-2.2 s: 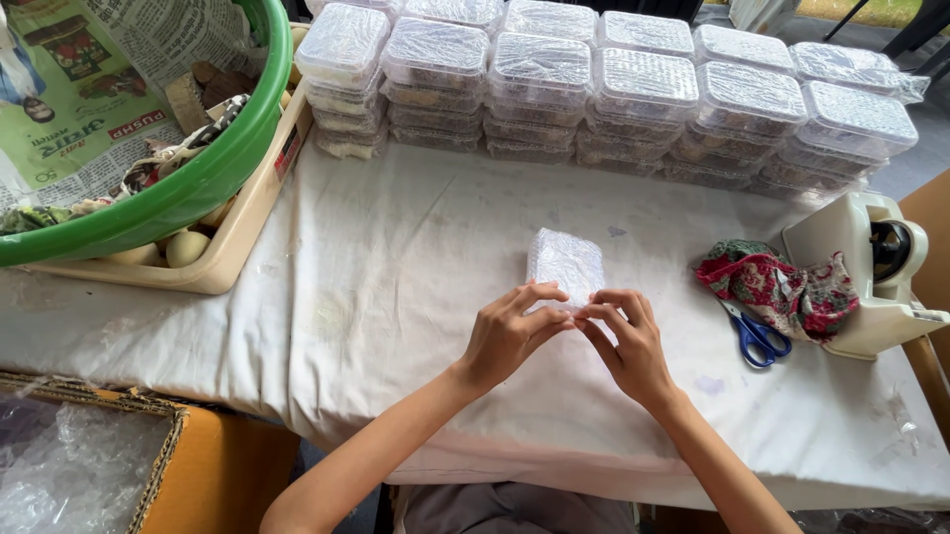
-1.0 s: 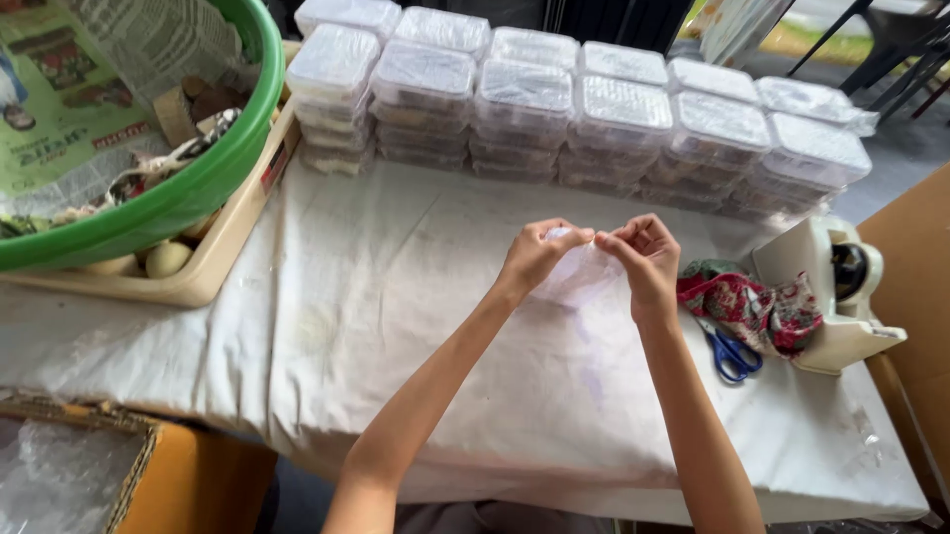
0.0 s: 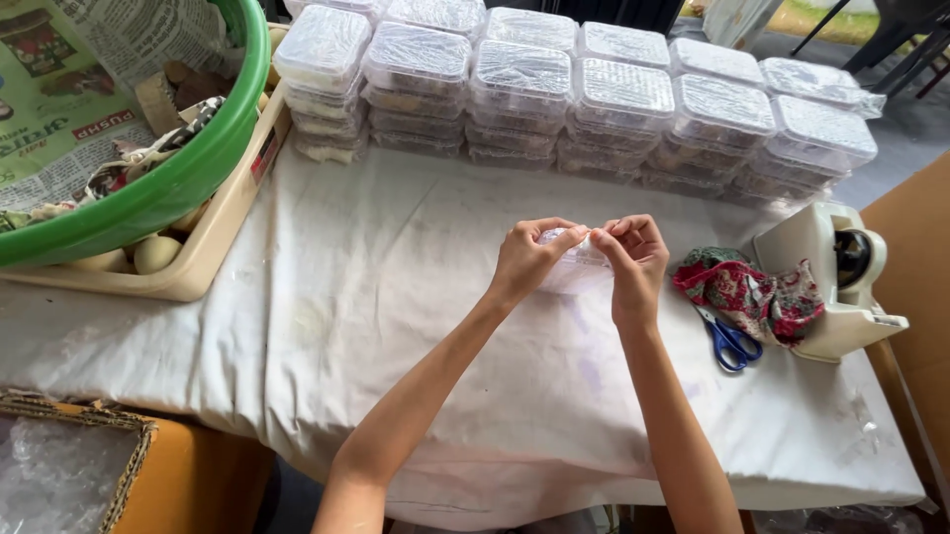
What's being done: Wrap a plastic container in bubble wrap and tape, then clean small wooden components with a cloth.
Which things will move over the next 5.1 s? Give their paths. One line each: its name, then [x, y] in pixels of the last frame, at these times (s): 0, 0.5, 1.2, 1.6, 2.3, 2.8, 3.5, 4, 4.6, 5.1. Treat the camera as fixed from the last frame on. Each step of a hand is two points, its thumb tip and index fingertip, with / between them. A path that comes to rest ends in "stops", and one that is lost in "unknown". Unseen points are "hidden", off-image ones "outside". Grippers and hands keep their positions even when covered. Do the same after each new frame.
strip of clear tape: hidden hidden hidden [865, 307] [888, 284] [881, 305] [864, 341] [844, 362] [695, 300] [600, 251]
left hand: [580, 231]/[582, 236] [588, 233]/[585, 232] [592, 238]/[583, 239] [595, 241]/[586, 241] [594, 241]/[587, 244] [594, 241]/[587, 243] [592, 238]/[585, 242] [592, 237]/[585, 242] [595, 237]/[586, 241] [596, 240]/[573, 199]
right hand: [600, 232]/[617, 231] [601, 233]/[618, 235] [899, 296]/[911, 302] [875, 300]/[869, 315] [904, 290]/[902, 301] [898, 323]/[894, 334] [862, 338]/[861, 344] [848, 362]/[844, 360] [710, 312]/[702, 300] [606, 254]/[618, 246]

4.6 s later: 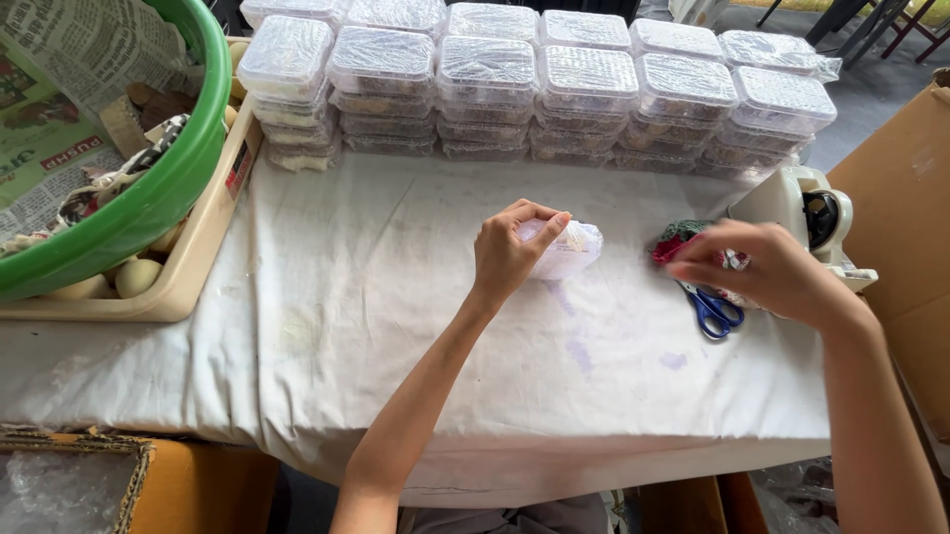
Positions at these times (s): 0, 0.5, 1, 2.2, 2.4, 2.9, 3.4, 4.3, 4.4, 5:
clear wrapped plastic container with wooden parts: [561, 248] [561, 250] [559, 248] [556, 248] [557, 249] [551, 241] [522, 220] [569, 208] [570, 207] [578, 216]
strip of clear tape: [668, 270] [572, 232] [564, 232] hidden hidden hidden hidden hidden hidden hidden
left hand: [567, 218]/[559, 224] [567, 221]/[543, 184] [563, 216]/[541, 185] [557, 218]/[526, 190] [557, 218]/[527, 191] [543, 205]/[530, 200] [469, 185]/[470, 185] [519, 201]/[513, 197] [521, 201]/[514, 197] [527, 220]/[522, 211]
right hand: [682, 281]/[674, 270] [578, 234]/[590, 225] [567, 233]/[583, 217] [568, 211]/[565, 220] [568, 213]/[565, 218] [614, 194]/[585, 203] [554, 238]/[564, 198] [633, 203]/[622, 193] [640, 202]/[629, 196] [633, 209]/[636, 190]

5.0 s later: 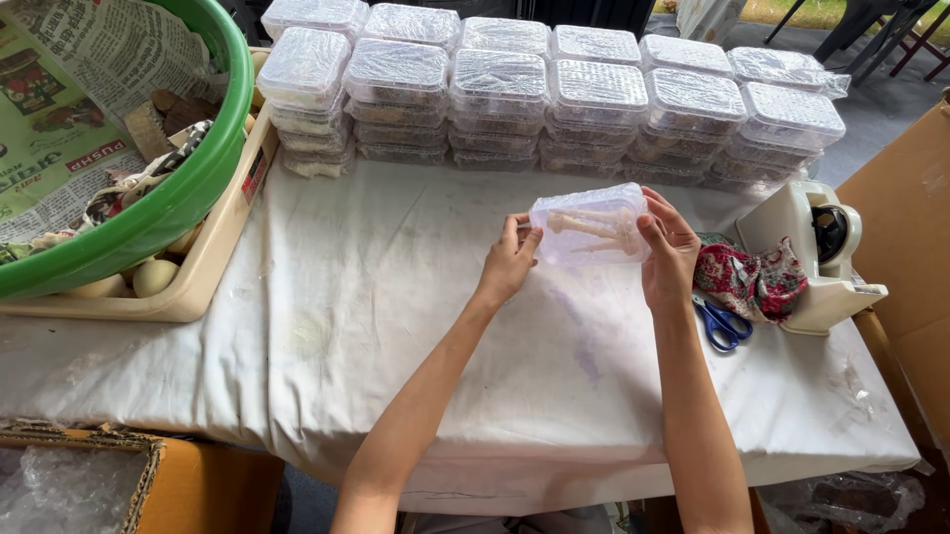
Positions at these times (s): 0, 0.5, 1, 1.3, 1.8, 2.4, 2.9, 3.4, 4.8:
clear wrapped plastic container with wooden parts: [589, 225] [584, 240] [581, 253] [581, 253] [553, 238] [565, 217] [569, 199] [595, 202] [579, 212]
left hand: [539, 228]/[533, 219] [580, 234]/[576, 212] [580, 241]/[563, 221] [590, 247]/[584, 233] [526, 198]/[524, 195] [522, 200]/[509, 192] [525, 206]/[503, 183] [545, 225]/[543, 199] [516, 197]/[506, 184]
right hand: [646, 219]/[648, 201] [610, 231]/[611, 225] [594, 245]/[610, 200] [602, 241]/[612, 205] [620, 218]/[624, 189] [600, 223]/[615, 209] [632, 213]/[633, 197] [643, 219]/[654, 179] [629, 218]/[626, 219]

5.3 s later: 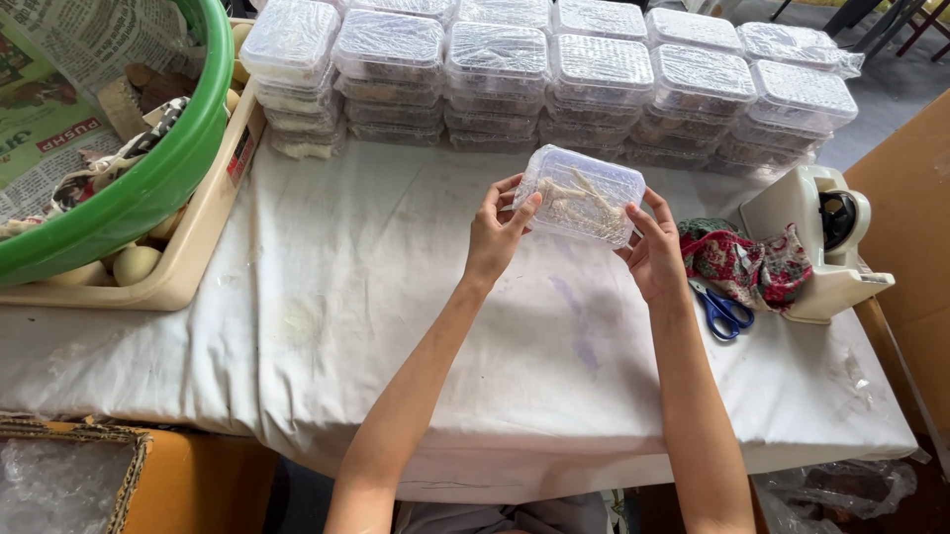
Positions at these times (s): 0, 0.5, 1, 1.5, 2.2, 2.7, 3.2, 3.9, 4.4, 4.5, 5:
clear wrapped plastic container with wooden parts: [580, 197] [581, 177] [555, 101] outside outside outside stops
left hand: [538, 196]/[524, 179] [582, 223]/[573, 178] [534, 140]/[558, 119] outside outside outside [354, 7]/outside [593, 315]/[582, 256] unknown
right hand: [633, 206]/[638, 187] [637, 195]/[632, 191] [639, 175]/[624, 171] [597, 181]/[609, 168] [579, 188]/[598, 164] [577, 189]/[597, 165] [573, 188]/[592, 161] [581, 189]/[601, 161] [577, 192]/[593, 164] [577, 194]/[592, 167] [577, 195]/[581, 178]

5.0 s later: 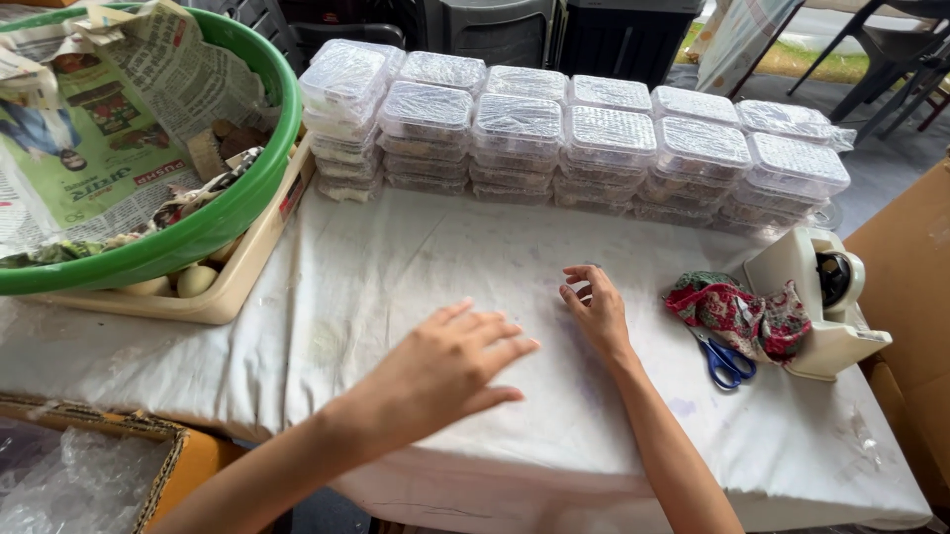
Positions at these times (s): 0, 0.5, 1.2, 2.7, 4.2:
green plastic basin lined with newspaper: [123, 144] [99, 135] [72, 106] [119, 103] [119, 103]
left hand: [525, 405]/[535, 347] [218, 249]/[170, 171] [177, 180]/[172, 146] [97, 250]/[74, 272] [99, 294]/[94, 286]
right hand: [563, 288]/[567, 272] [554, 291]/[558, 273] [549, 294]/[552, 276] [545, 302]/[547, 281] [544, 305]/[545, 284]

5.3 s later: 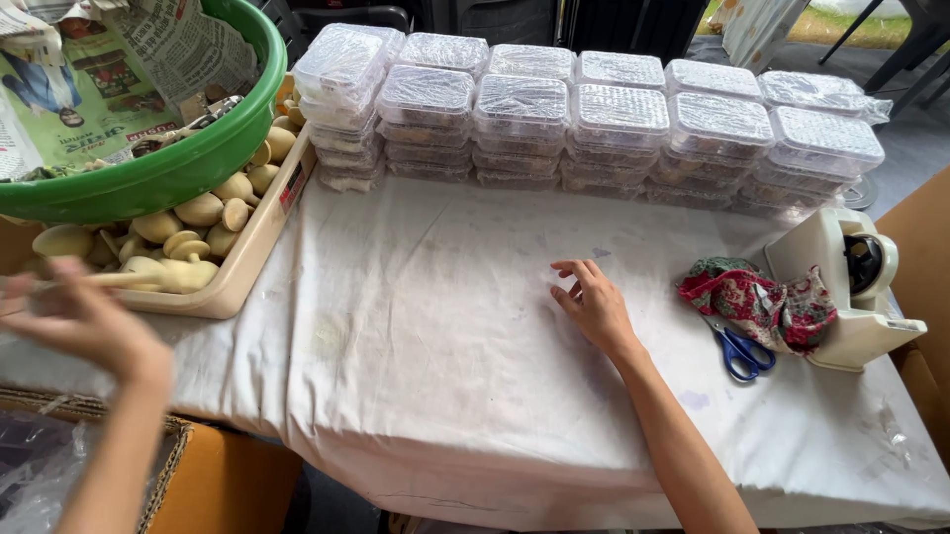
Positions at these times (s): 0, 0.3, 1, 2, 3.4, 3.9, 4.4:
slender wooden peg with disc end: [101, 280] [477, 315] [552, 287] stops
left hand: [70, 269]/[63, 282] [474, 268]/[459, 244] [375, 315]/[327, 293] [104, 238]/[74, 243] unknown
right hand: [554, 291]/[555, 268] [571, 275]/[574, 259] [550, 295]/[552, 275] stops

